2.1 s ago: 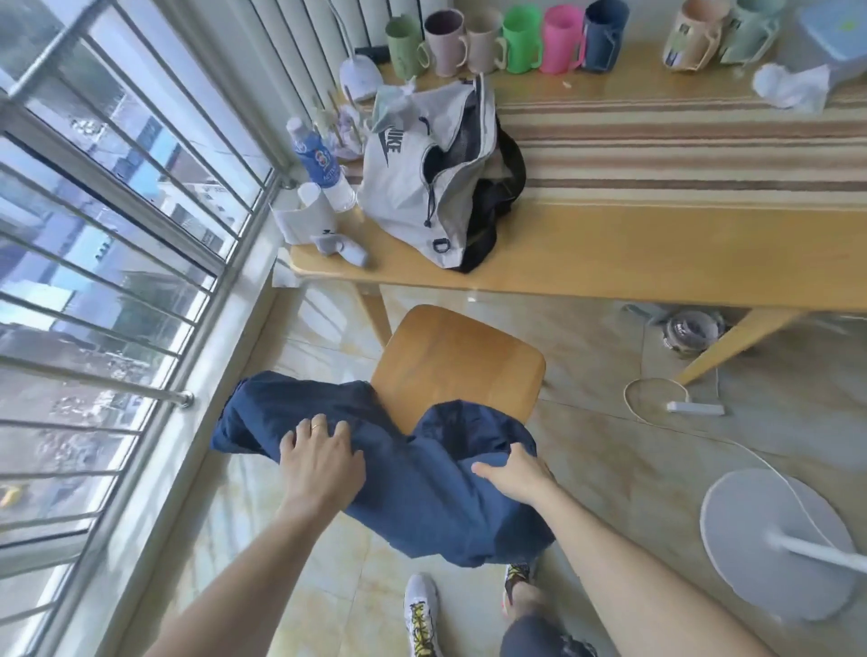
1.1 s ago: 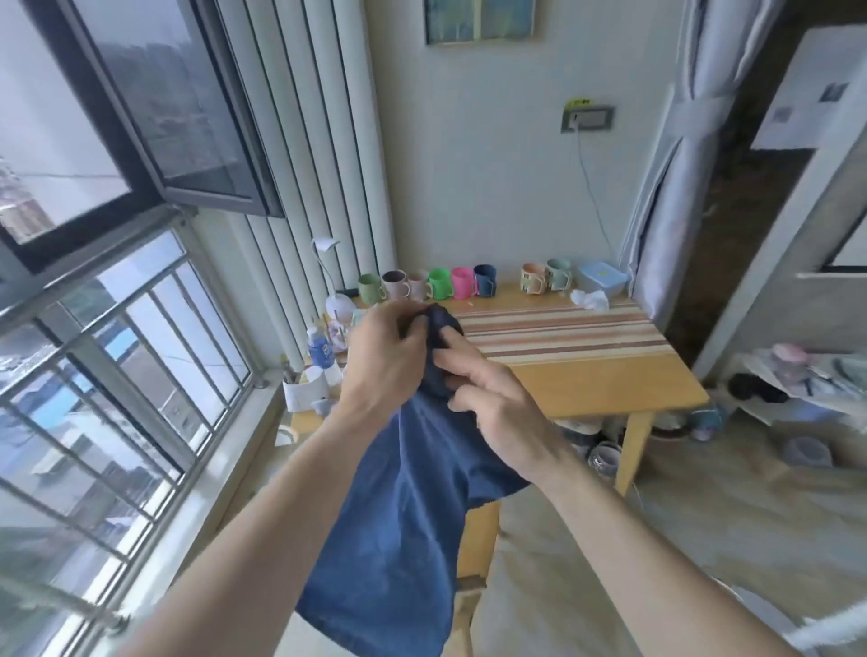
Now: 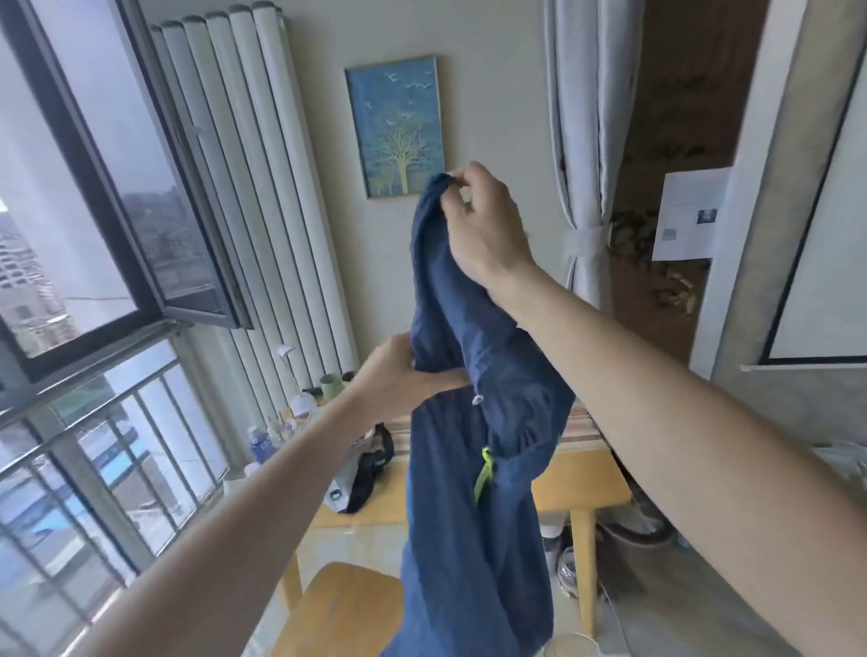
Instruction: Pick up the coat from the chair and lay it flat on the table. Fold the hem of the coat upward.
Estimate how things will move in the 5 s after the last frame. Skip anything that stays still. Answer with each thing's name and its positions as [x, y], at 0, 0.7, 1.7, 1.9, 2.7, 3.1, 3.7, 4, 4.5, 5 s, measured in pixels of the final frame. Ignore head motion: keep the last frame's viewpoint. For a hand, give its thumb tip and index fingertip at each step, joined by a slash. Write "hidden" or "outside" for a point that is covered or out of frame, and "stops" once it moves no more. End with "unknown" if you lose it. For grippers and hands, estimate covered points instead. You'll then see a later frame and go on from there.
navy blue hooded coat: [474, 447] [471, 377] [461, 410] [465, 421] [471, 447] [467, 440] [470, 445] [471, 416] [471, 431] [470, 429]
left hand: [473, 380]/[455, 363] [447, 307]/[424, 316] [415, 367]/[404, 363] [427, 401]/[419, 396] [416, 477]/[404, 492] [406, 477]/[408, 488] [410, 489]/[409, 496] [401, 429]/[405, 433] [423, 437]/[410, 434] [477, 423]/[474, 413]
right hand: [448, 183]/[441, 195] [521, 374]/[514, 373] [495, 366]/[496, 365] [489, 397]/[487, 393] [532, 467]/[544, 463] [529, 450]/[535, 461] [536, 480]/[551, 503] [529, 402]/[541, 418] [516, 430]/[520, 427] [548, 432]/[571, 424]

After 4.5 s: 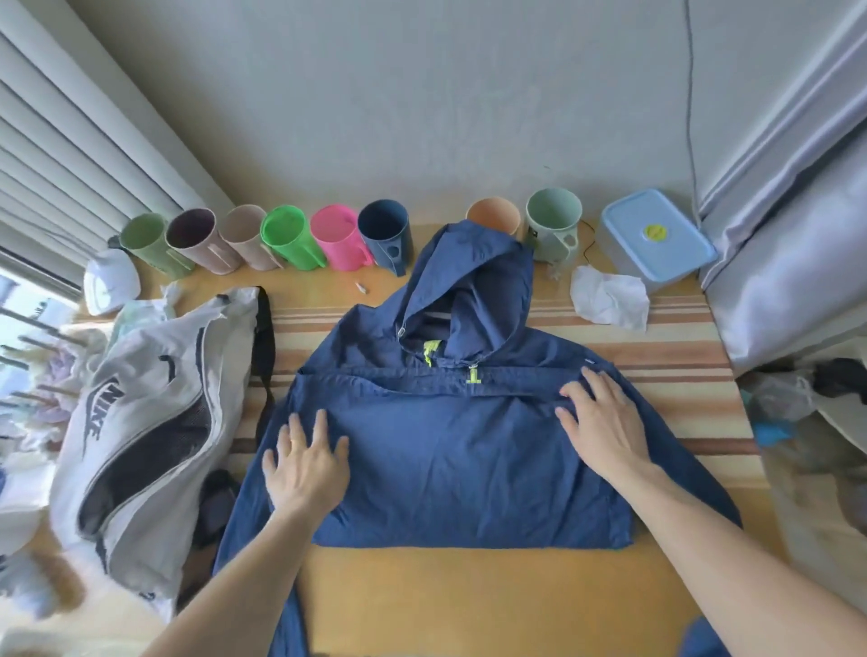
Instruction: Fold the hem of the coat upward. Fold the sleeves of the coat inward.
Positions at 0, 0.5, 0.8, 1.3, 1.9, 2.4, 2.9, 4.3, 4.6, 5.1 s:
navy blue hooded coat: [458, 420] [456, 418] [452, 424] [408, 427] [443, 423] [450, 420] [437, 416] [408, 430] [439, 423] [446, 417]
left hand: [344, 439]/[320, 412] [474, 420]/[468, 377] [512, 461]/[506, 410] [364, 373]/[398, 375] [347, 395]/[344, 389] [345, 413]/[339, 424] [377, 427]/[360, 385] [240, 403]/[248, 381] [343, 465]/[340, 414] [284, 435]/[307, 399]
right hand: [562, 416]/[571, 401] [649, 465]/[712, 446] [744, 567]/[755, 588] [425, 415]/[414, 380] [631, 467]/[609, 445] [624, 448]/[598, 388] [472, 435]/[474, 387] [462, 407]/[447, 398] [445, 437]/[494, 390] [560, 419]/[540, 394]

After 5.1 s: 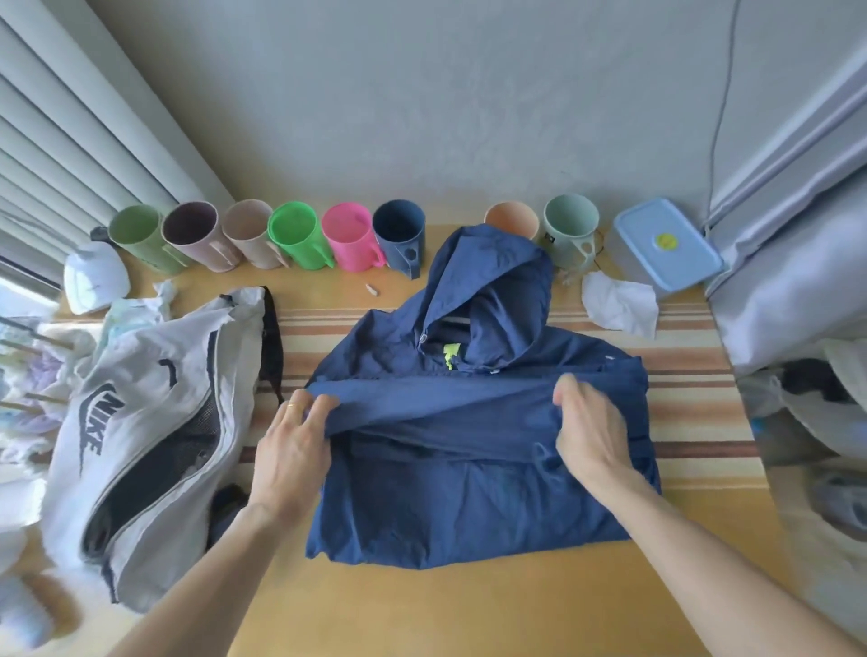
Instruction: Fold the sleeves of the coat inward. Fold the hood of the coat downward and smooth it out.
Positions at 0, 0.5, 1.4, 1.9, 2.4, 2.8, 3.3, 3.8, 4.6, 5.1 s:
navy blue hooded coat: [474, 427] [476, 425] [482, 425] [494, 431] [487, 423] [482, 446] [480, 449] [480, 449] [608, 428] [597, 434]
left hand: [306, 446]/[329, 408] [312, 484]/[335, 465] [429, 455]/[441, 414] [462, 291]/[452, 265] [385, 411]/[420, 420] [438, 431]/[435, 434] [435, 422]/[435, 380] [361, 458]/[321, 439] [648, 430]/[638, 458] [562, 439]/[568, 402]
right hand: [585, 427]/[566, 402] [656, 471]/[623, 446] [554, 429]/[552, 391] [527, 276]/[554, 259] [568, 471]/[556, 491] [532, 413]/[554, 383] [475, 423]/[485, 378] [445, 465]/[454, 412] [668, 413]/[652, 417] [595, 470]/[609, 421]

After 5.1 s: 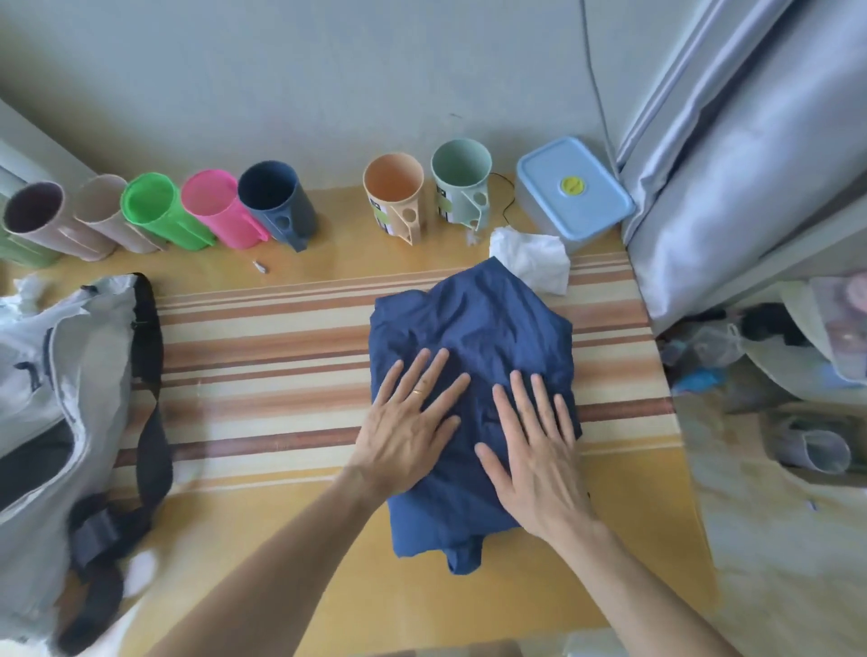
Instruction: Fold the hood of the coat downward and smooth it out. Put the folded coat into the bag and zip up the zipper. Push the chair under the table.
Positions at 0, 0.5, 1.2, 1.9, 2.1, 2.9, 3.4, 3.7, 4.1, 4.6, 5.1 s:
navy blue hooded coat: [474, 406] [469, 401] [433, 324] [253, 388] [240, 411] outside outside outside hidden hidden hidden
light gray Nike bag: [57, 440] [57, 440] [57, 440] [57, 440] [57, 440] [18, 464] [31, 459] [9, 465] [28, 457] [36, 455] [25, 464]
left hand: [451, 414]/[459, 373] [436, 433]/[451, 405] [393, 344]/[361, 364] [271, 453]/[284, 384] [157, 478]/[189, 430] outside outside outside outside outside outside
right hand: [481, 445]/[500, 389] [522, 480]/[489, 465] [448, 321]/[525, 292] [256, 417]/[308, 391] [272, 443]/[298, 406] outside outside outside outside outside/[8, 354] outside

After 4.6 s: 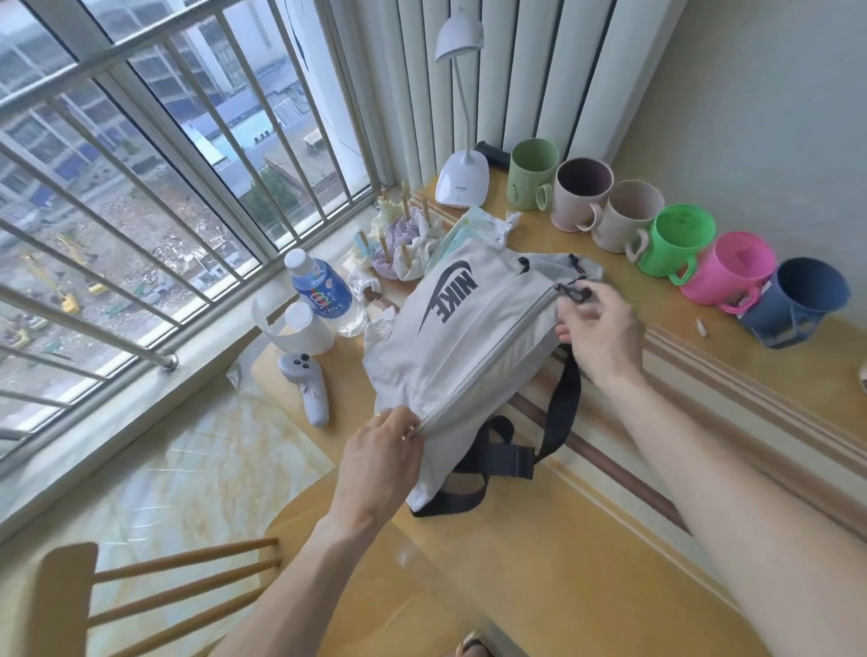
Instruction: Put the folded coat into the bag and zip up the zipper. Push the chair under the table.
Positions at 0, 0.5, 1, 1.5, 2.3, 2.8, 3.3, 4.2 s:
wooden chair: [278, 576] [278, 576] [278, 576] [268, 648] outside outside outside outside
left hand: [413, 432]/[415, 430] [242, 620]/[242, 585] outside outside outside outside outside/[355, 640] outside/[407, 610]
right hand: [561, 295]/[567, 294] outside outside outside outside outside outside outside

